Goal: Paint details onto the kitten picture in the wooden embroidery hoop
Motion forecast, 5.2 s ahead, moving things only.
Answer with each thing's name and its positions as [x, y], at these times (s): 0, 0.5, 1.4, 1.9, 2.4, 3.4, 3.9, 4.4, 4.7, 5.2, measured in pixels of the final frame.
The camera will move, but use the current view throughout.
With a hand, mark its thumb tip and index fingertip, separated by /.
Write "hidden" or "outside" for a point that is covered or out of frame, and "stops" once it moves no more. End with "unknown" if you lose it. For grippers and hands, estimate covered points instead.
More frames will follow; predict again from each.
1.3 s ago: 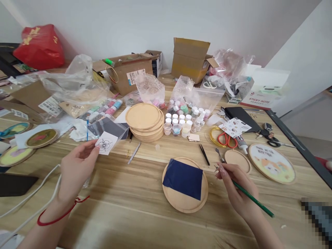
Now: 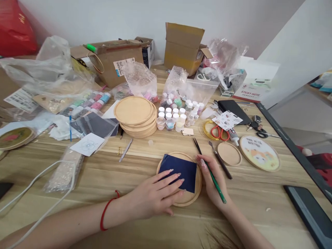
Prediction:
dark blue carbon paper: [178, 173] [179, 172] [177, 169] [177, 170] [178, 171] [180, 168] [178, 166] stops
green pencil: [213, 179] [213, 180] [199, 188] [210, 176] [206, 176] [208, 168] [213, 179] [189, 172] [192, 173] [187, 174]
left hand: [176, 217]/[182, 194] [171, 211]/[179, 185] [164, 198]/[172, 178] [165, 185]/[171, 162] [165, 179]/[171, 160] [164, 182]/[171, 167] [163, 179]/[169, 174] [162, 187]/[169, 183] stops
right hand: [202, 164]/[197, 158] [202, 163]/[196, 158] [188, 183]/[185, 164] [200, 165]/[202, 152] [199, 165]/[202, 150] [200, 160]/[204, 147] [206, 172]/[193, 162] [183, 171]/[177, 164] [186, 171]/[180, 165] [182, 174]/[175, 167]

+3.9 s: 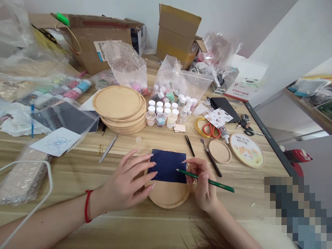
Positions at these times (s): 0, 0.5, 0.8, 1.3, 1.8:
green pencil: [205, 181] [180, 173] [184, 174] [178, 176] [196, 174]
left hand: [151, 182]/[158, 175] [149, 191]/[157, 186] [149, 190]/[158, 185] stops
right hand: [199, 172]/[185, 162] [174, 172]/[167, 164] [176, 171]/[171, 165] [172, 176]/[165, 168] [190, 170]/[183, 167]

